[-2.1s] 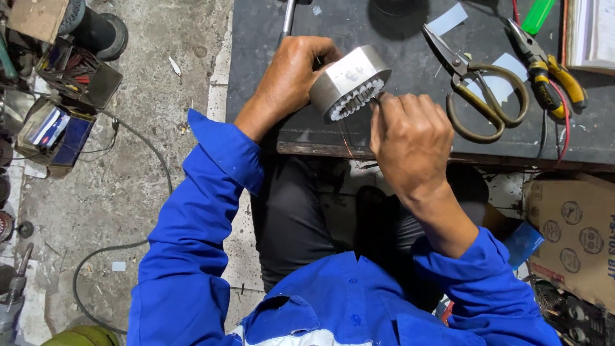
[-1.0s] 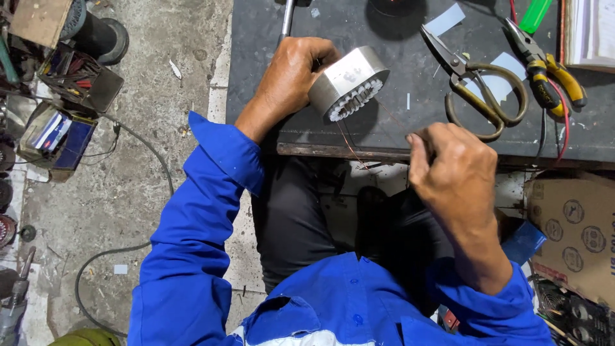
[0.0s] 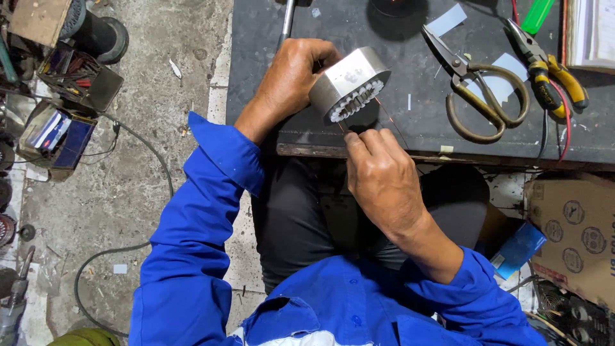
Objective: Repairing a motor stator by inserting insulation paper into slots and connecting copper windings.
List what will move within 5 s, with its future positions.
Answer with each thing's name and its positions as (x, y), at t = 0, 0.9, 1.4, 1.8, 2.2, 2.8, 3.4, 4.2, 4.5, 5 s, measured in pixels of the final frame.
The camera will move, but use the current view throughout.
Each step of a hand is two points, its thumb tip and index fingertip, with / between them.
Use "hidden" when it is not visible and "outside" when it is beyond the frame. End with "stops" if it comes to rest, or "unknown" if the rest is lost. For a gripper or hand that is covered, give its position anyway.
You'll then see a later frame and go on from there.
metal motor stator with white slot insulation and copper wire: (350, 84) (350, 83) (357, 85) (349, 80) (347, 85) (341, 88) (345, 96) (346, 104) stops
left hand: (348, 67)/(338, 77) (343, 43)/(343, 35) (380, 88)/(386, 61) (373, 74)/(366, 48) (374, 82)/(378, 55) (364, 115)/(363, 49) (353, 107)/(342, 54) (316, 127)/(304, 118) (338, 140)/(338, 138) (338, 137)/(336, 136)
right hand: (355, 145)/(350, 133) (442, 139)/(447, 126) (443, 135)/(449, 120) (446, 134)/(447, 119) (444, 133)/(446, 121) (444, 134)/(444, 124) (365, 138)/(387, 103) (377, 147)/(369, 145) (368, 135)/(362, 137) (360, 130)/(374, 141)

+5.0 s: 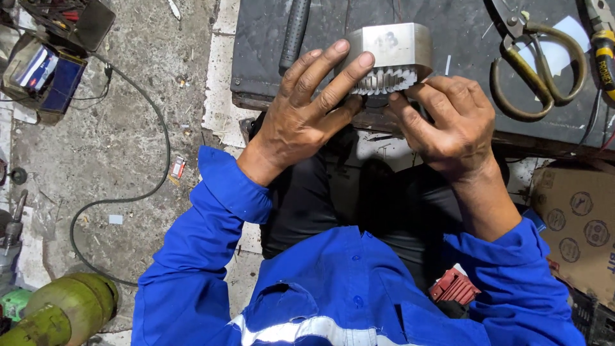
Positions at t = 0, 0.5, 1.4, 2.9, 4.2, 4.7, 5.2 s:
left hand: (365, 99)/(362, 97) (367, 96)/(355, 104) (367, 95)/(355, 100) (361, 96)/(365, 90) (357, 95)/(360, 97) (358, 93)/(363, 90) (343, 114)/(346, 104)
right hand: (393, 92)/(407, 106) (391, 92)/(406, 106) (394, 89)/(401, 104) (391, 90)/(402, 105) (384, 92)/(398, 98) (388, 89)/(396, 96) (417, 97)/(418, 102)

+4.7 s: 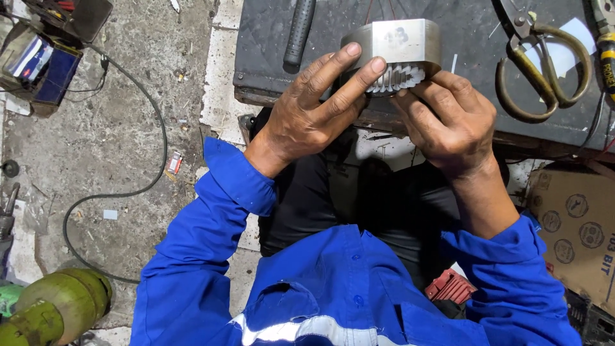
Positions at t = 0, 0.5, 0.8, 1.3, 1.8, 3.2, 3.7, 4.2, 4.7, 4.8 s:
metal motor stator with white slot insulation and copper wire: (392, 56) (392, 55) (392, 55) (387, 53) (387, 40) (389, 37) (383, 47) stops
left hand: (365, 89)/(370, 87) (348, 111)/(353, 101) (343, 88)/(331, 26) (357, 78)/(340, 16) (358, 68)/outside (362, 63)/outside (348, 77)/outside (343, 70)/outside (342, 63)/outside (337, 66)/outside
right hand: (396, 86)/(403, 94) (424, 95)/(425, 100) (430, 85)/(450, 32) (396, 93)/(440, 18) (409, 82)/(436, 2) (389, 70)/outside (392, 86)/(429, 15) (414, 102)/(424, 36) (398, 48)/(382, 29) (389, 46)/(380, 29)

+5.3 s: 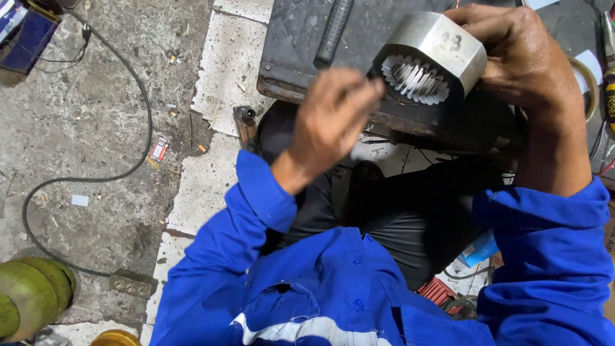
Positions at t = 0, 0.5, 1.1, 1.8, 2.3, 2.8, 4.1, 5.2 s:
left hand: (372, 98)/(375, 81) (399, 145)/(398, 105) (391, 138)/(408, 111) (396, 140)/(402, 107) (398, 139)/(402, 107) (396, 140)/(402, 107) (417, 107)/(398, 99) (427, 99)/(408, 92)
right hand: (431, 64)/(429, 56) (433, 61)/(432, 55) (439, 66)/(429, 54) (445, 62)/(431, 55) (445, 62)/(432, 55) (451, 60)/(432, 55) (460, 62)/(433, 58) (490, 89)/(475, 39)

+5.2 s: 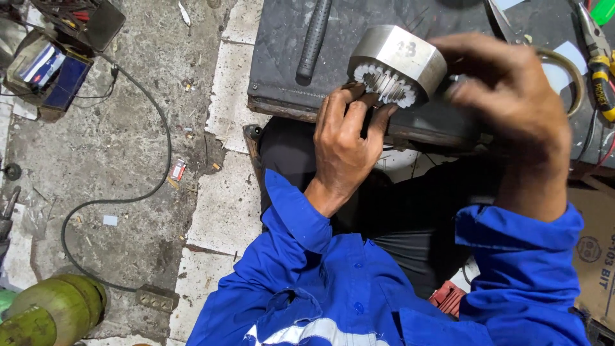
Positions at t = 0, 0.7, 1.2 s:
left hand: (391, 105)/(373, 100) (375, 107)/(369, 96) (364, 95)/(368, 84)
right hand: (445, 92)/(430, 47) (392, 113)/(418, 87) (367, 110)/(405, 102)

